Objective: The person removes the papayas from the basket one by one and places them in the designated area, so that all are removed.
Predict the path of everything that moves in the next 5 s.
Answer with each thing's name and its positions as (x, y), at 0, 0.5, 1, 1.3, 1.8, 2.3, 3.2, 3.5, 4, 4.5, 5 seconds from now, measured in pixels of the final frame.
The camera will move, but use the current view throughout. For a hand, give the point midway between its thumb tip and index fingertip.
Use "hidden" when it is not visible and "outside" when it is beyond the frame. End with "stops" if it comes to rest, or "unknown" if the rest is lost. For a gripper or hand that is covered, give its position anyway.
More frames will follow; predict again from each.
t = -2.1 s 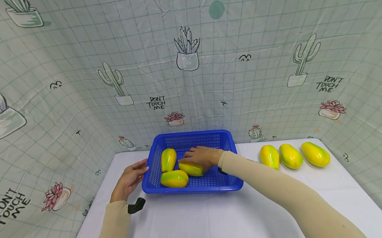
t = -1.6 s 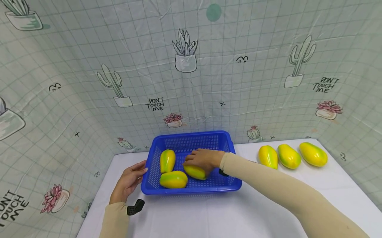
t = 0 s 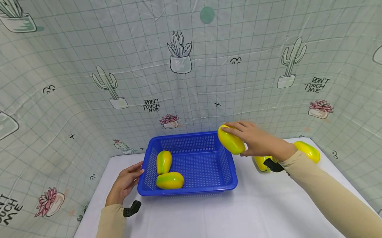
yellow-green papaya: (231, 139) (253, 146) (267, 161) (273, 169) (278, 180) (280, 186) (273, 186) (266, 181) stops
right hand: (231, 142) (252, 147) (267, 161) (271, 169) (276, 180) (277, 186) (276, 186) (276, 184) (269, 174) (249, 161) (228, 155)

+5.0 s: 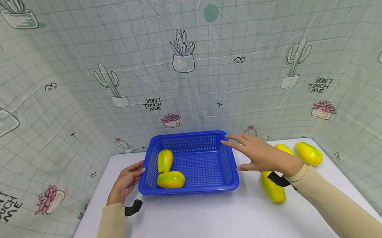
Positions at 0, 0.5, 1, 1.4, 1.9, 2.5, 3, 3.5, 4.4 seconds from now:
yellow-green papaya: (171, 180) (171, 180) (171, 180) (171, 180) (171, 180) (171, 180) (172, 180) (178, 179) (187, 179)
right hand: (230, 155) (211, 154) (199, 158) (190, 164) (184, 175) (176, 181) (174, 183) (179, 180) (189, 179)

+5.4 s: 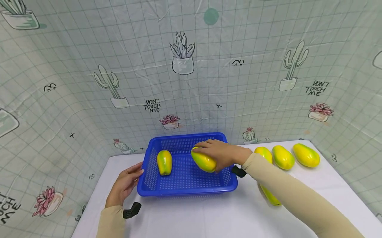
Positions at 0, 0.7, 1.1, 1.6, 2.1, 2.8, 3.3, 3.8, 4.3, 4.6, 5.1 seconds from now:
yellow-green papaya: (204, 159) (234, 151) (253, 155) (276, 160) (290, 168) (296, 180) (296, 183) (294, 183) stops
right hand: (204, 161) (234, 153) (251, 156) (274, 161) (288, 170) (293, 181) (292, 185) (291, 184) (290, 184) (290, 184) (291, 180)

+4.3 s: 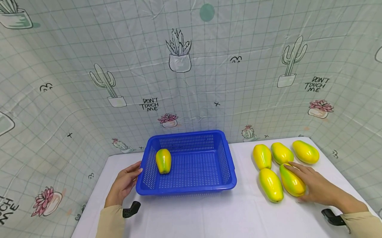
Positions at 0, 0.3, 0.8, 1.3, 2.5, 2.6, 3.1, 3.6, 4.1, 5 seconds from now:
right hand: (289, 181) (289, 182) (290, 178) (275, 165) (211, 152) (207, 153) (189, 155) (179, 155) (173, 156) (170, 157)

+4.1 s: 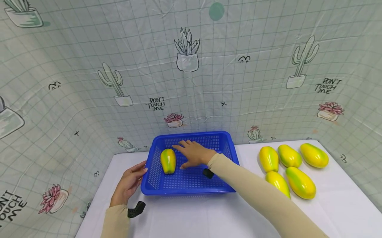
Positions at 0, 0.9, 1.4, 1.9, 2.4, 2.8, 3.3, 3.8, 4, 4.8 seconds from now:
yellow-green papaya: (168, 161) (168, 161) (168, 160) (168, 162) (169, 165) (175, 160) (187, 153) (203, 147) (211, 145) (242, 143)
right hand: (178, 156) (175, 158) (172, 159) (169, 161) (169, 164) (176, 159) (187, 152) (202, 146) (210, 144) (242, 143)

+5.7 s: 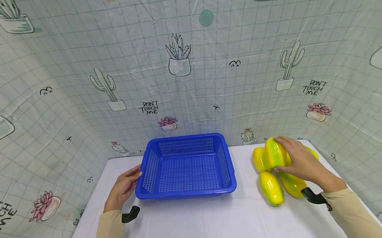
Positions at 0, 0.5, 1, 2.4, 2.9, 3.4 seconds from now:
yellow-green papaya: (276, 153) (292, 158) (312, 164) (314, 179) (312, 179) hidden
right hand: (274, 154) (290, 159) (309, 165) (311, 179) (307, 179) unknown

